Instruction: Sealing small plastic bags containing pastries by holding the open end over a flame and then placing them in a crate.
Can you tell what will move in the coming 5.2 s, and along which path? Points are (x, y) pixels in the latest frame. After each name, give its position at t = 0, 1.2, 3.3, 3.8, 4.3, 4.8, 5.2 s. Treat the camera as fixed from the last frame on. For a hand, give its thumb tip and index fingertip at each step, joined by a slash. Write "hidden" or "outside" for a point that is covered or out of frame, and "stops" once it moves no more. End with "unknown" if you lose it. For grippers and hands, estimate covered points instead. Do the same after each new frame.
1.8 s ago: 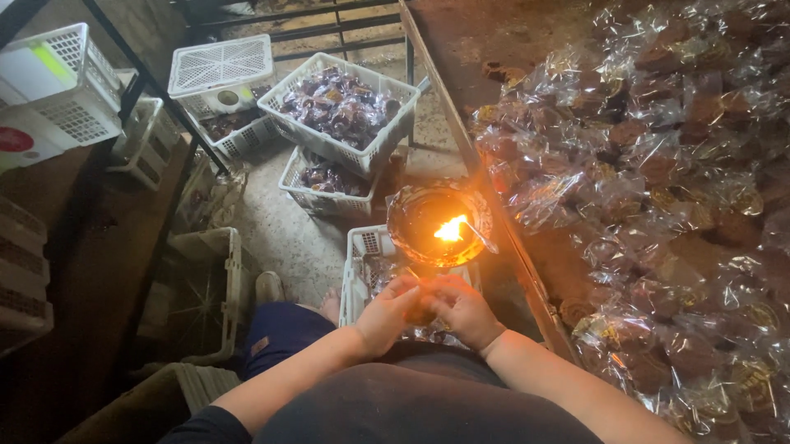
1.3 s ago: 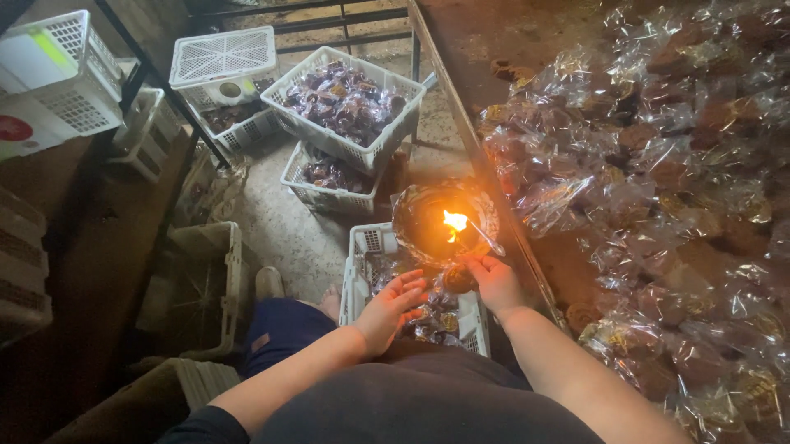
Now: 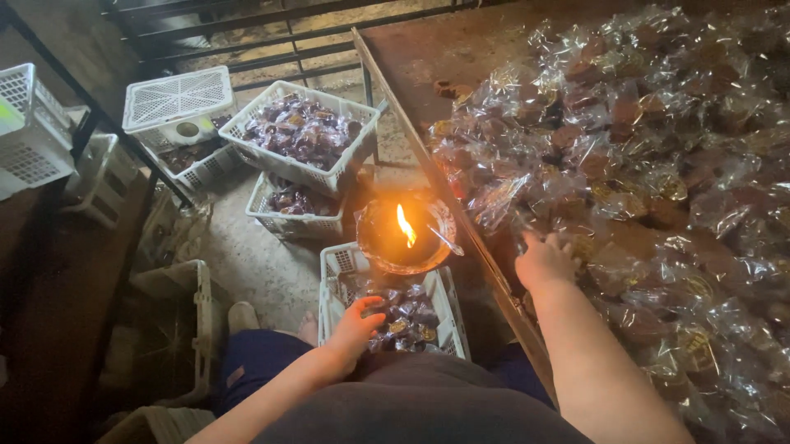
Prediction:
bagged brown pastry: (538, 247) (403, 322) hidden hidden hidden hidden hidden
bagged pastry with gold label: (696, 349) (696, 349) (696, 349) (696, 349) (647, 250) (644, 246) (642, 243)
left hand: (380, 316)/(382, 302) (396, 307)/(400, 308) (306, 367)/(321, 357) (318, 328)/(323, 331) (302, 372)/(317, 363) (306, 329)/(313, 324) (400, 302)/(388, 255)
right hand: (528, 256)/(525, 231) (399, 298)/(399, 296) (528, 282)/(522, 262) outside/(688, 390) (585, 307)/(614, 265) (615, 243)/(628, 256) (478, 224)/(479, 228)

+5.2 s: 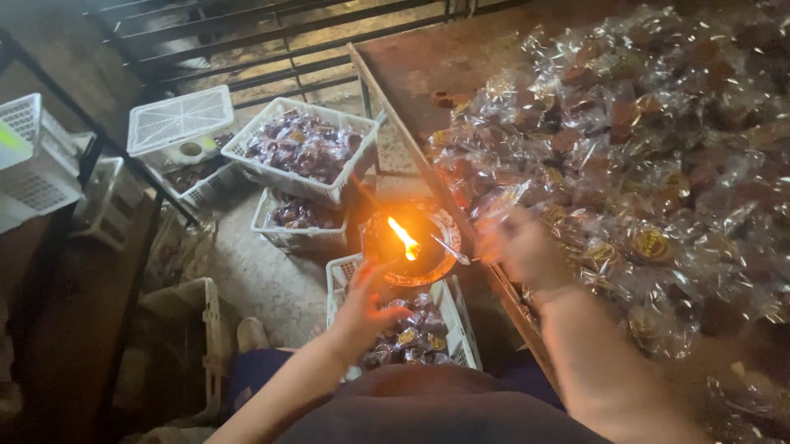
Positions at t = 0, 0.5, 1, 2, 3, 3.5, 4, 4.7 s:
bagged brown pastry: (500, 224) (404, 325) (398, 316) (413, 326) (412, 307) (420, 283) (412, 320) hidden
bagged brown pastry: hidden hidden hidden hidden hidden hidden (538, 259) (544, 238)
left hand: (410, 312)/(396, 265) (401, 305)/(408, 302) (384, 306)/(393, 289) (406, 329)/(407, 311) (411, 321)/(402, 307) (411, 305)/(404, 281) (411, 320)/(404, 314) (395, 325)/(398, 313)
right hand: (484, 231)/(485, 235) (402, 297)/(401, 306) (397, 307)/(393, 307) (410, 303)/(416, 310) (415, 288)/(414, 294) (432, 270)/(432, 273) (409, 314)/(418, 300) (536, 235)/(546, 227)

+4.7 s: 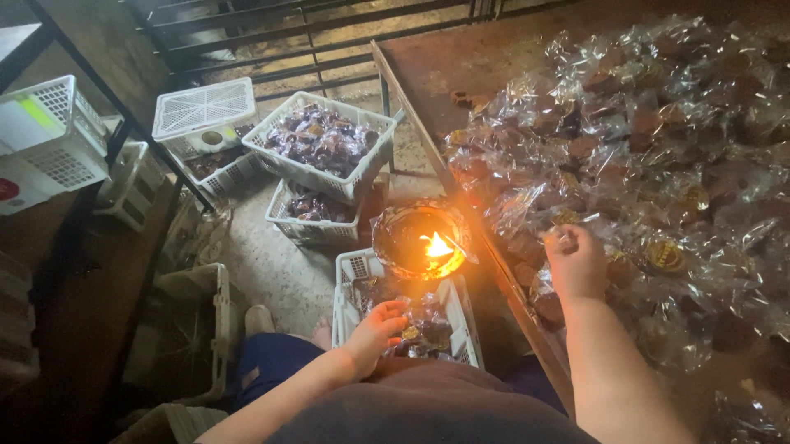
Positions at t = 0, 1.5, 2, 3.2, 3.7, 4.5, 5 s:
bagged brown pastry: (558, 242) (413, 322) (419, 329) (419, 316) (423, 314) hidden hidden
left hand: (403, 319)/(407, 307) (399, 304)/(406, 299) (417, 309)/(422, 310) (420, 329)/(417, 314) (409, 329)/(407, 312) stops
right hand: (549, 239)/(560, 231) (421, 321)/(416, 313) (423, 308)/(416, 310) (424, 292)/(426, 299) (441, 287)/(440, 286) (523, 264)/(536, 270) (522, 266)/(515, 237)

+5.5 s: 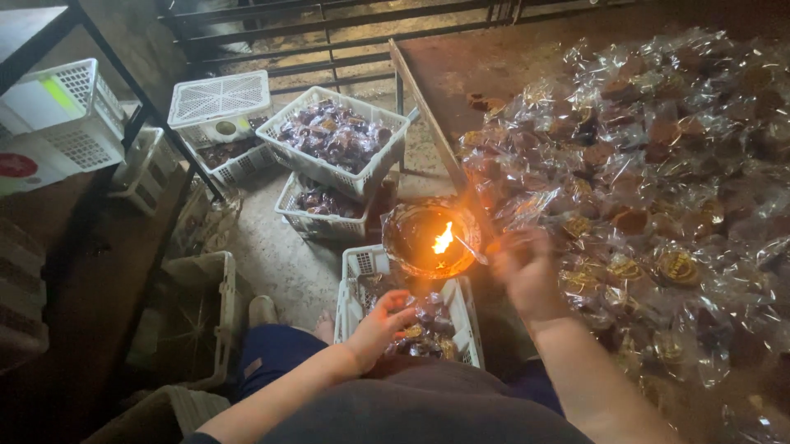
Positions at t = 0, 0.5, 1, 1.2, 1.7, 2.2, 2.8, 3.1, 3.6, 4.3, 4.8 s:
bagged brown pastry: (515, 252) (415, 306) (423, 304) (430, 301) (422, 317) (414, 304) (419, 318) (434, 305) (443, 287) hidden hidden
left hand: (414, 310)/(411, 296) (411, 304)/(409, 294) (420, 302)/(426, 287) (426, 310)/(436, 315) (434, 330)/(426, 360) (412, 307)/(417, 304) (417, 308)/(421, 310) (393, 290)/(393, 292) (410, 300)/(411, 298) (404, 324)/(401, 309) (414, 318)/(418, 315)
right hand: (503, 256)/(512, 241) (438, 296)/(445, 277) (418, 333)/(437, 269) (421, 330)/(441, 271) (437, 310)/(424, 304) (452, 283)/(448, 268) (419, 316)/(408, 317) (440, 296)/(437, 294) (448, 274)/(442, 277) (491, 262)/(496, 251) (540, 255)/(540, 238)

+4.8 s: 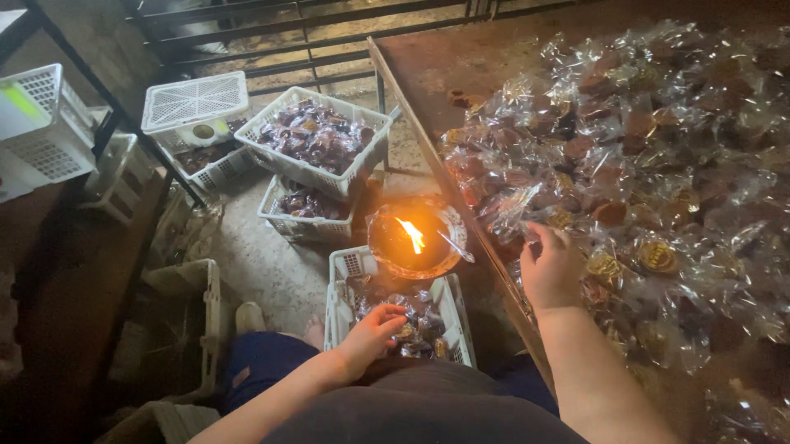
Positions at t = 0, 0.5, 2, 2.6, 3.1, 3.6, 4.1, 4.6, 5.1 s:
bagged brown pastry: (533, 247) (402, 303) (418, 314) hidden hidden hidden hidden hidden hidden
bagged brown pastry: hidden (539, 268) (539, 268) (534, 262) (455, 277) (418, 318) (415, 314) (434, 287) (416, 323)
left hand: (403, 318)/(407, 315) (398, 301)/(404, 284) (418, 326)/(410, 312) (395, 325)/(387, 309) (414, 325)/(414, 299) (412, 312)/(415, 315) (393, 297)/(391, 298) (399, 303)/(398, 295) (409, 326)/(409, 318)
right hand: (525, 250)/(525, 232) (432, 286)/(431, 272) (417, 294)/(418, 299) (518, 265)/(521, 250) (463, 255)/(464, 261) (419, 301)/(417, 310) (418, 304)/(409, 306) (432, 270)/(437, 274) (414, 310)/(423, 303)

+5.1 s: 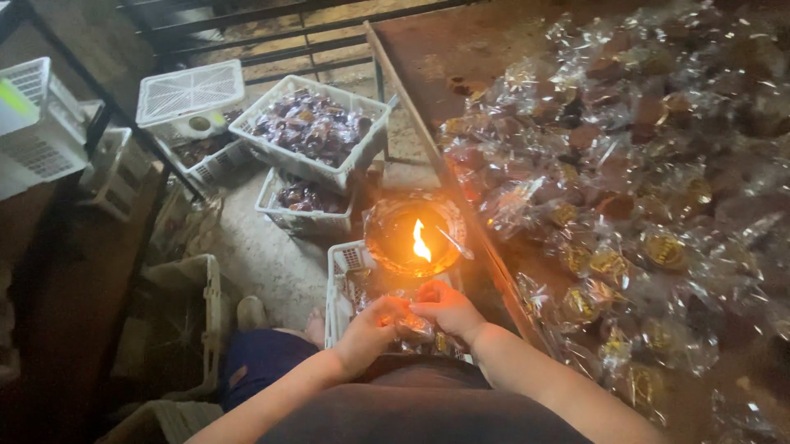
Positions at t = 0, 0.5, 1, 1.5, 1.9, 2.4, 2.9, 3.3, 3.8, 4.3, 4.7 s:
bagged brown pastry: (575, 257) (575, 247) (540, 228) (401, 314) (408, 332) (422, 298) (408, 306) (412, 316) hidden hidden hidden
bagged brown pastry: hidden hidden (600, 273) (600, 273) (600, 273) (600, 273) (600, 273) (600, 273) (603, 263) (396, 319) (412, 338)
left hand: (405, 324)/(405, 316) (393, 321)/(391, 307) (394, 315)/(399, 306) (412, 334)/(407, 311) (410, 314)/(412, 319) (380, 292)/(379, 283) (409, 324)/(406, 304) (407, 323)/(397, 307) (394, 320)/(392, 311) (398, 314)/(400, 297) (409, 317)/(403, 323)
right hand: (411, 307)/(419, 300) (556, 270)/(566, 240) (524, 237)/(536, 236) (417, 295)/(423, 297) (410, 304)/(411, 313) (425, 282)/(423, 283) (415, 283)/(412, 297) (420, 292)/(421, 286) (586, 280)/(587, 243) (404, 314)/(405, 270) (412, 305)/(409, 305)

